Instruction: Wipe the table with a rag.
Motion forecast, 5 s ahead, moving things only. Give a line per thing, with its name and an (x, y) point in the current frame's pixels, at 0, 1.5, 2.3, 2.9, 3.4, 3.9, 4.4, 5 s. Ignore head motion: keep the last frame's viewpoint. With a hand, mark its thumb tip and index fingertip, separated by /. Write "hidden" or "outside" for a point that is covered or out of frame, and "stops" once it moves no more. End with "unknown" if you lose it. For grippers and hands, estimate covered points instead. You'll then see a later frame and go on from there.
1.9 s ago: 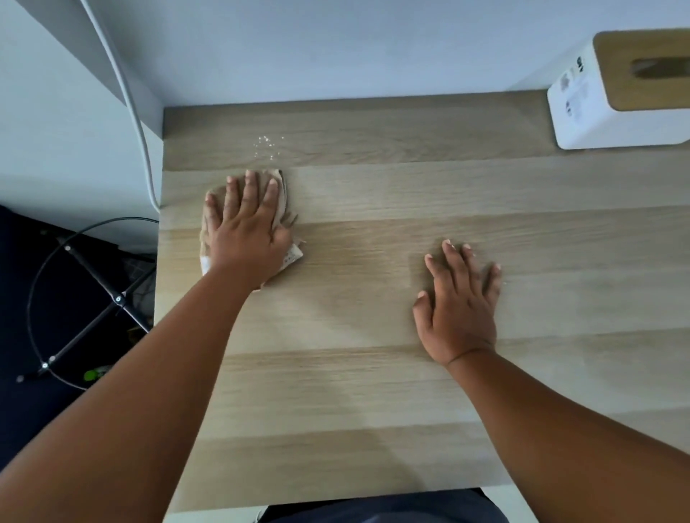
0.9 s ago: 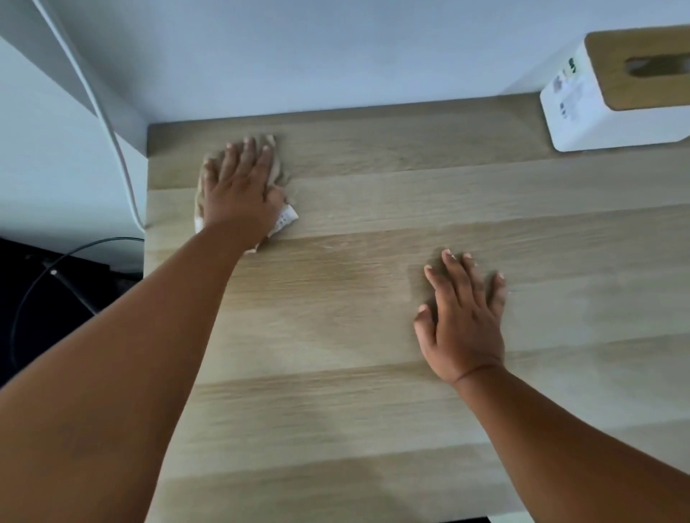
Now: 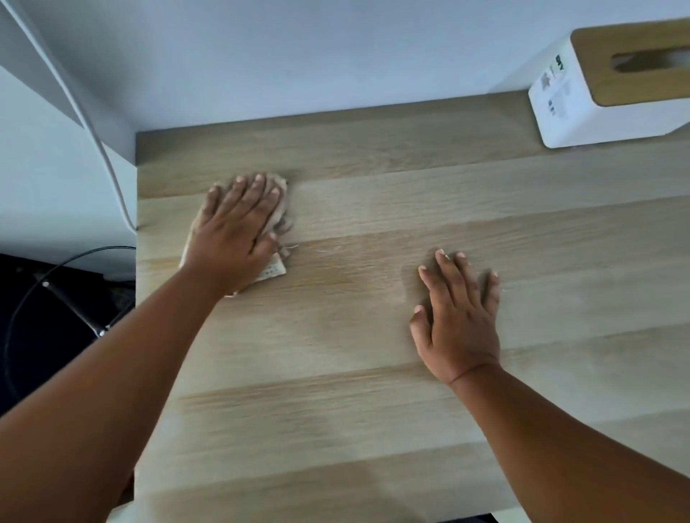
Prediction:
beige rag: (239, 229) (298, 345) (340, 275) (210, 411) (181, 324) (249, 472) (387, 381) (573, 407)
left hand: (269, 236)/(271, 192) (324, 365)/(346, 319) (370, 294)/(381, 250) (244, 403)/(237, 347) (214, 316)/(198, 273) (283, 463)/(250, 414) (428, 377)/(402, 326) (531, 362)/(503, 311)
right hand: (424, 308)/(428, 270) (423, 307)/(428, 269) (429, 314)/(427, 268) (428, 319)/(425, 274) (425, 314)/(425, 269) (419, 316)/(424, 273) (497, 364)/(496, 332) (605, 412)/(600, 363)

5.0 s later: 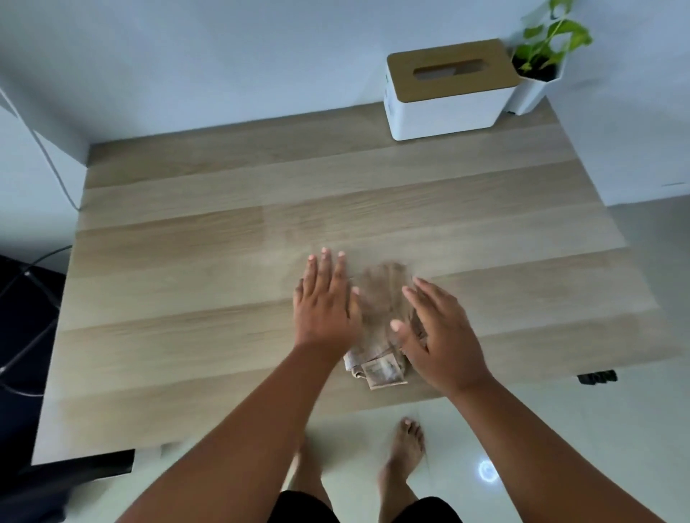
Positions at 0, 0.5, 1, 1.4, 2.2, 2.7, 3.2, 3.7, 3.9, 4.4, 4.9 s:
beige rag: (382, 321) (388, 269) (342, 259) (305, 208) (294, 215) (224, 167) (335, 178) (404, 285) (461, 249) (506, 331) (530, 320)
left hand: (353, 290)/(338, 254) (253, 268)/(229, 236) (248, 270)/(228, 234) (250, 271)/(229, 233) (249, 272)/(230, 236) (250, 276)/(230, 238) (250, 275)/(231, 237) (244, 275)/(230, 237) (245, 277)/(231, 239) (369, 286)/(350, 251) (403, 245)/(375, 211)
right hand: (399, 320)/(408, 288) (357, 264)/(375, 234) (319, 265)/(317, 233) (273, 211)/(283, 184) (268, 222)/(272, 195) (194, 170)/(203, 148) (308, 175)/(319, 153) (380, 287)/(386, 252) (430, 240)/(448, 217) (477, 336)/(480, 295) (494, 321)/(502, 282)

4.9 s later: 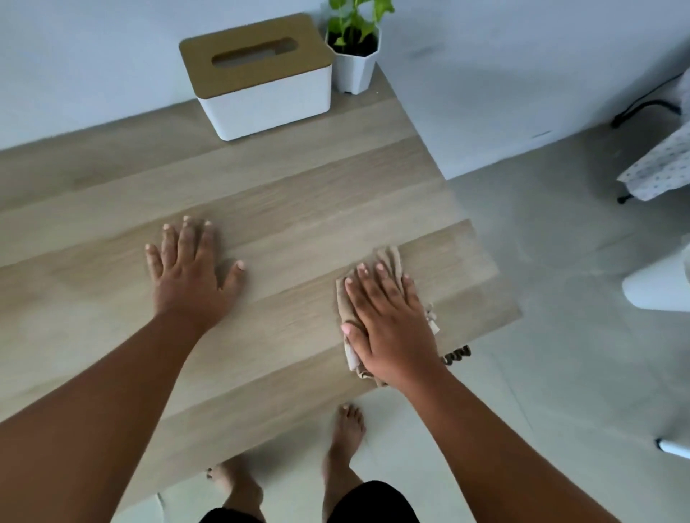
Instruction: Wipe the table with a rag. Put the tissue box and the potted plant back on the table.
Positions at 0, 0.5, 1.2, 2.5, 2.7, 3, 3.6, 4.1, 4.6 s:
beige rag: (384, 315) (435, 235) (383, 192) (377, 275) (410, 256) (388, 289) (459, 288) (461, 285) (439, 258)
left hand: (239, 265)/(207, 229) (234, 262)/(203, 225) (235, 264)/(200, 224) (232, 265)/(202, 225) (231, 263)/(202, 225) (230, 264)/(202, 227) (229, 263)/(202, 226) (230, 265)/(202, 225) (195, 189)/(169, 177)
right hand: (350, 324)/(354, 281) (398, 224)/(414, 195) (341, 182)/(359, 156) (342, 284)/(341, 243) (372, 255)/(380, 220) (353, 297)/(355, 256) (432, 300)/(429, 256) (415, 282)/(421, 251) (331, 203)/(368, 161)

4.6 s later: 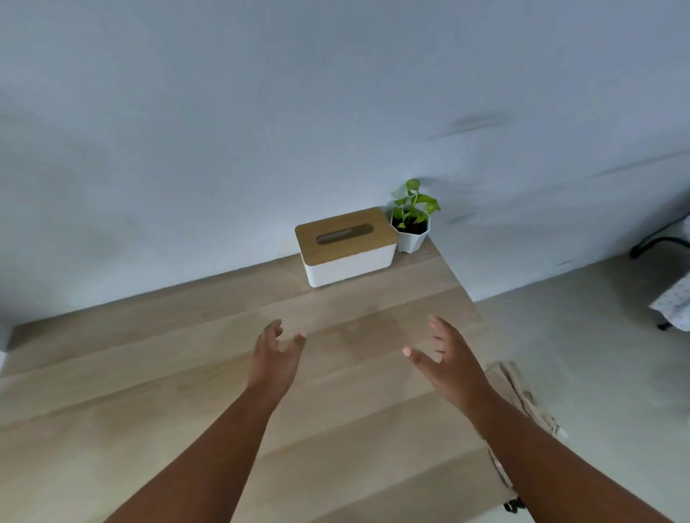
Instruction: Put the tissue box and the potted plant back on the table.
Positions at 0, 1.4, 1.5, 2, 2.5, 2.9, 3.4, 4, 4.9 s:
white tissue box with wooden lid: (346, 246) (346, 239) (343, 237) (296, 254) (216, 277) (192, 285) stops
left hand: (302, 334)/(280, 321) (328, 259)/(304, 247) (325, 257)/(301, 246) (274, 279)/(248, 264) (190, 305)/(156, 291) (164, 310)/(129, 297) (163, 303)/(131, 291) (159, 304)/(121, 293) (288, 352)/(260, 323)
right hand: (405, 352)/(430, 316) (372, 247)/(393, 226) (370, 246)/(391, 225) (323, 267)/(346, 241) (242, 292)/(271, 263) (217, 301)/(245, 272) (213, 294)/(241, 268) (221, 296)/(253, 267) (373, 358)/(383, 325)

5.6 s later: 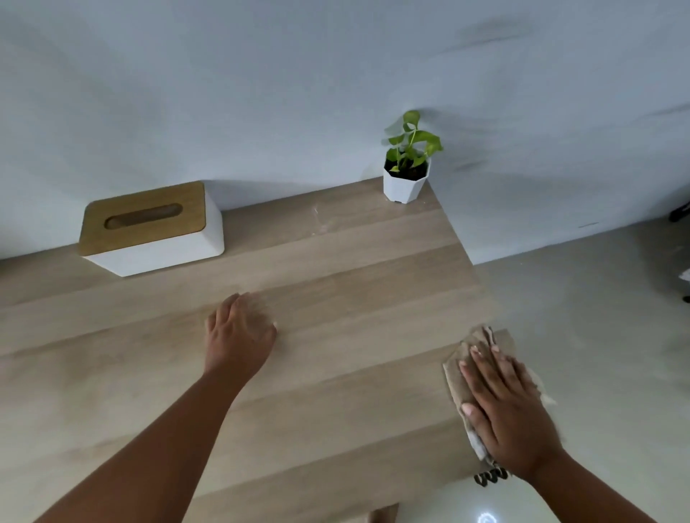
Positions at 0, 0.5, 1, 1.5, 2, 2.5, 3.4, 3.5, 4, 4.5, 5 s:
beige rag: (494, 394) (422, 334) (399, 289) (353, 230) (340, 279) (402, 307) (314, 239) (295, 244) (356, 291) (326, 232) (355, 276)
left hand: (272, 329)/(245, 301) (248, 310)/(219, 288) (253, 295)/(220, 274) (253, 295)/(220, 272) (252, 295)/(220, 272) (253, 295)/(221, 273) (253, 299)/(222, 274) (249, 299)/(223, 275) (239, 297)/(222, 273) stops
right hand: (469, 403)/(466, 361) (385, 336)/(387, 305) (351, 275)/(355, 249) (305, 221)/(316, 201) (297, 278)/(298, 252) (347, 293)/(360, 265) (264, 228)/(276, 206) (248, 235)/(257, 214) (302, 285)/(301, 260) (275, 227)/(284, 207) (297, 269)/(300, 245)

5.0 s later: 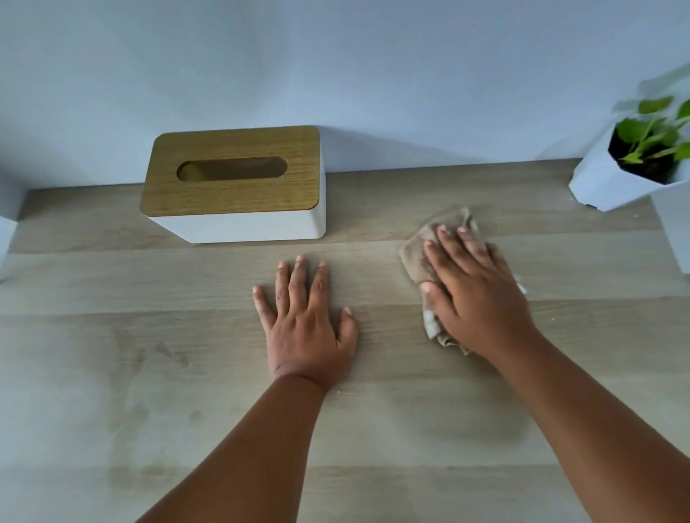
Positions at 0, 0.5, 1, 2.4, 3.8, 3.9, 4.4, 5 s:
beige rag: (458, 278) (410, 268) (563, 310) (445, 223) (239, 372) (244, 395) (405, 352) (634, 448)
left hand: (344, 309)/(319, 265) (344, 310)/(320, 267) (345, 309)/(319, 265) (343, 310)/(318, 265) (169, 419)/(154, 366) (165, 419)/(152, 366) (166, 422)/(153, 368) (302, 442)/(264, 374)
right hand: (428, 284)/(432, 245) (377, 270)/(387, 235) (530, 295)/(552, 266) (414, 213)/(431, 185) (211, 403)/(213, 348) (219, 426)/(213, 371) (370, 354)/(390, 307) (596, 432)/(617, 392)

